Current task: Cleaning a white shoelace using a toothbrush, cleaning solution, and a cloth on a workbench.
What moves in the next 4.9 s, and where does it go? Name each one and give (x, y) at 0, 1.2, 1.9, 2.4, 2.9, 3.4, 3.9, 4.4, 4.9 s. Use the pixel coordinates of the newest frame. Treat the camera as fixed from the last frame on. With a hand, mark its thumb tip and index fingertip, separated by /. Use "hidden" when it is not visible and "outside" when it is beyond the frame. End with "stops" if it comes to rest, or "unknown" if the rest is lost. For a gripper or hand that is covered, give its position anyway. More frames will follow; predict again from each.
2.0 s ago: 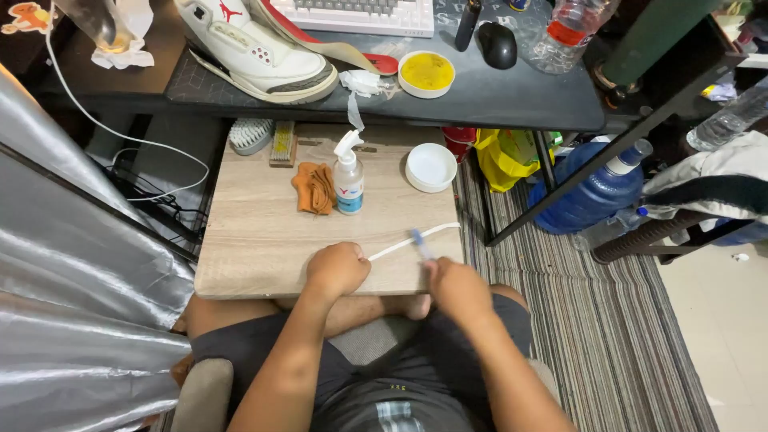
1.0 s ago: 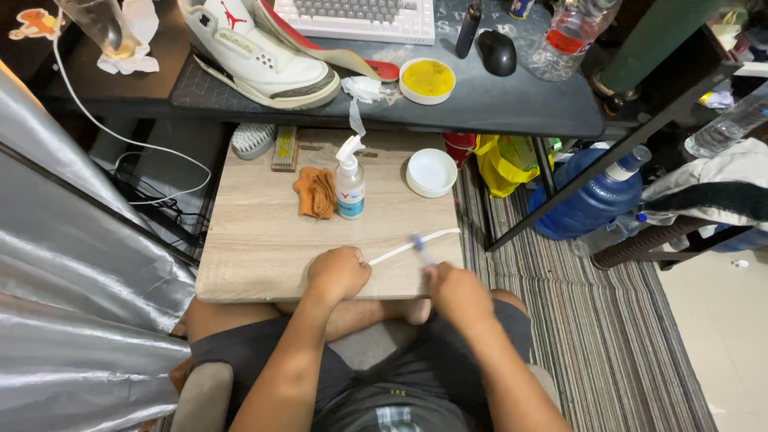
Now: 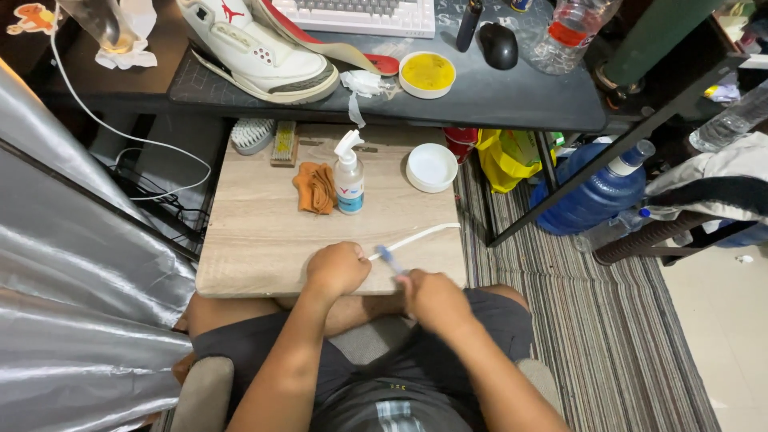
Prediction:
blue toothbrush: (392, 264) (395, 263) (381, 273) (444, 242) (389, 269) (429, 249) (400, 262) (421, 251) (418, 254)
right hand: (403, 278)/(413, 288) (403, 279)/(416, 289) (393, 286)/(402, 296) (447, 257)/(458, 270) (399, 282)/(408, 292) (434, 266)/(444, 276) (409, 279)/(420, 290) (429, 273)/(438, 280) (425, 270)/(435, 280)

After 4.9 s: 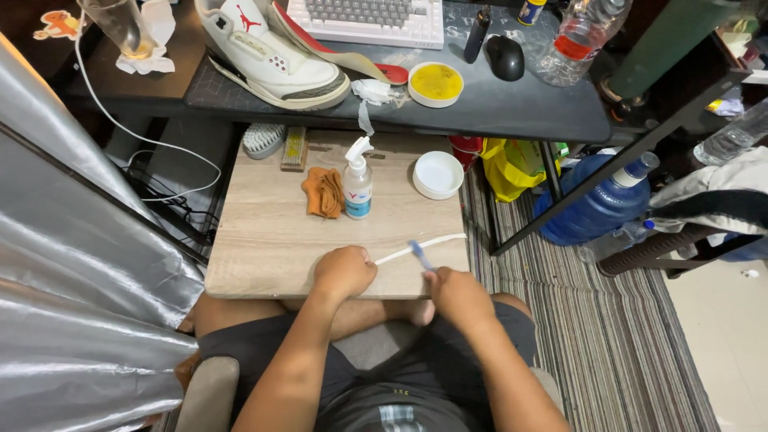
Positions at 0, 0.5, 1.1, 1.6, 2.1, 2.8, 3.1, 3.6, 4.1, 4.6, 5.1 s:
blue toothbrush: (424, 259) (387, 276) (445, 252) (398, 270) (428, 254) (444, 253) (395, 269) (435, 257) (387, 273) (446, 252) (407, 266)
right hand: (430, 275)/(440, 285) (397, 290)/(405, 298) (450, 265)/(457, 277) (405, 283)/(414, 294) (435, 272)/(439, 281) (451, 268)/(458, 279) (404, 284)/(413, 292) (440, 273)/(446, 285) (397, 288)/(406, 298) (449, 267)/(459, 280) (415, 282)/(426, 293)

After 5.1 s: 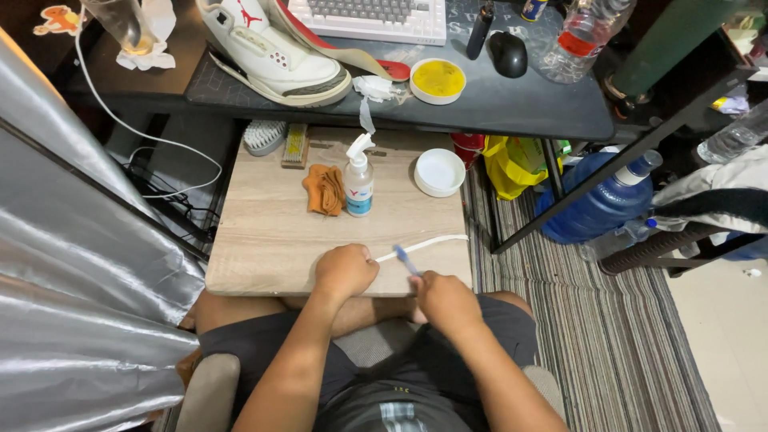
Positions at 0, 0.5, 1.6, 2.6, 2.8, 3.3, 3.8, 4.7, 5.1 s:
blue toothbrush: (408, 264) (401, 266) (399, 270) (395, 272) (423, 263) (388, 275) (426, 262) (440, 259) (388, 274)
right hand: (416, 280)/(427, 290) (411, 285)/(419, 292) (407, 285)/(417, 295) (404, 285)/(413, 294) (429, 280)/(439, 289) (396, 289)/(404, 297) (432, 280)/(443, 290) (447, 274)/(455, 285) (397, 289)/(408, 297)

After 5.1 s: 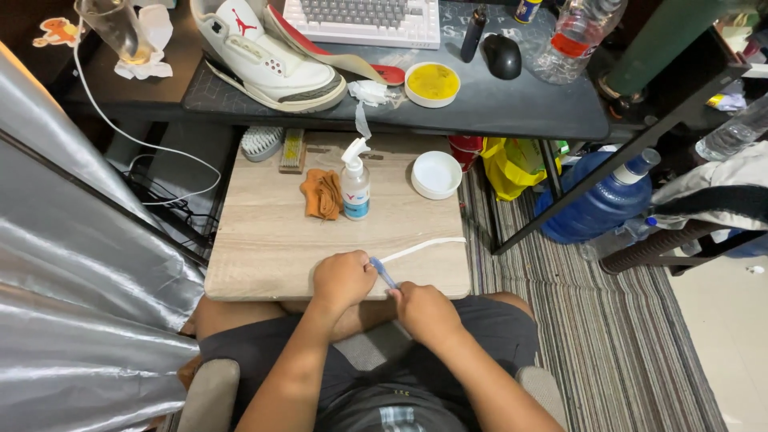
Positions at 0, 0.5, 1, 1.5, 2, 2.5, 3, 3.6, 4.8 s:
blue toothbrush: (385, 276) (440, 254) (407, 272) (394, 271) (422, 263) (383, 275) (422, 266) (397, 273) (433, 259)
right hand: (394, 291)/(406, 299) (444, 270)/(453, 282) (414, 290)/(425, 300) (401, 285)/(413, 298) (429, 282)/(439, 293) (393, 293)/(401, 305) (430, 285)/(440, 296) (407, 290)/(419, 301) (439, 275)/(452, 288)

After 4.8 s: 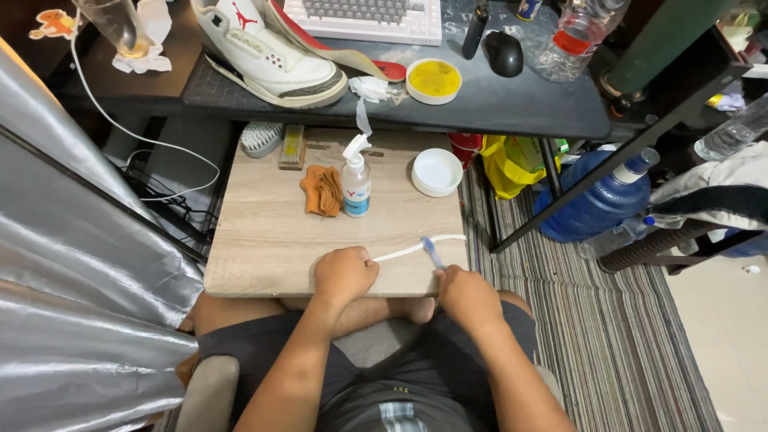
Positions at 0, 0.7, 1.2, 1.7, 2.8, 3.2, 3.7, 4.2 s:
blue toothbrush: (434, 256) (404, 268) (412, 262) (419, 262) (443, 252) (388, 273) (443, 254) (397, 269)
right hand: (440, 272)/(453, 285) (413, 285)/(424, 294) (422, 281)/(431, 291) (428, 280)/(438, 291) (448, 268)/(456, 280) (399, 288)/(410, 297) (448, 271)/(458, 281) (406, 286)/(418, 295)

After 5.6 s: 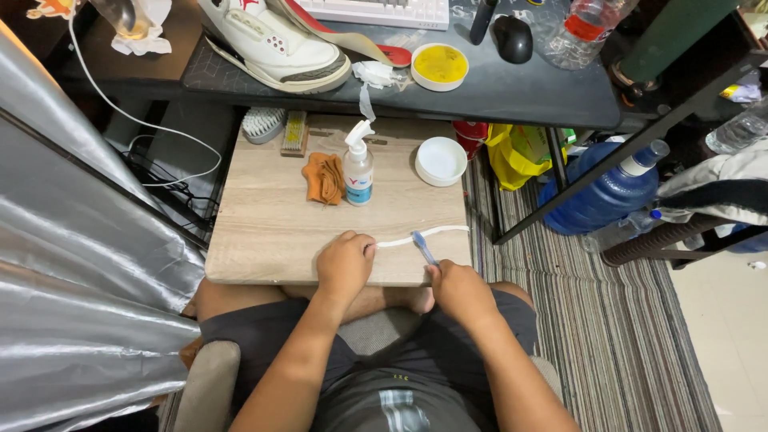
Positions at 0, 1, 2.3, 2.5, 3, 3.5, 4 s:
blue toothbrush: (426, 251) (428, 251) (428, 251) (427, 251) (427, 250) (403, 262) (399, 258)
left hand: (374, 248)/(373, 246) (377, 250)/(382, 245) (382, 248)/(382, 245) (379, 249)/(382, 247) (381, 254)/(385, 254) (374, 253)/(382, 259) (376, 253)/(376, 261)
right hand: (432, 267)/(443, 278) (433, 267)/(443, 278) (432, 267)/(443, 277) (432, 268)/(443, 277) (432, 268)/(442, 278) (412, 279)/(422, 291) (407, 272)/(417, 284)

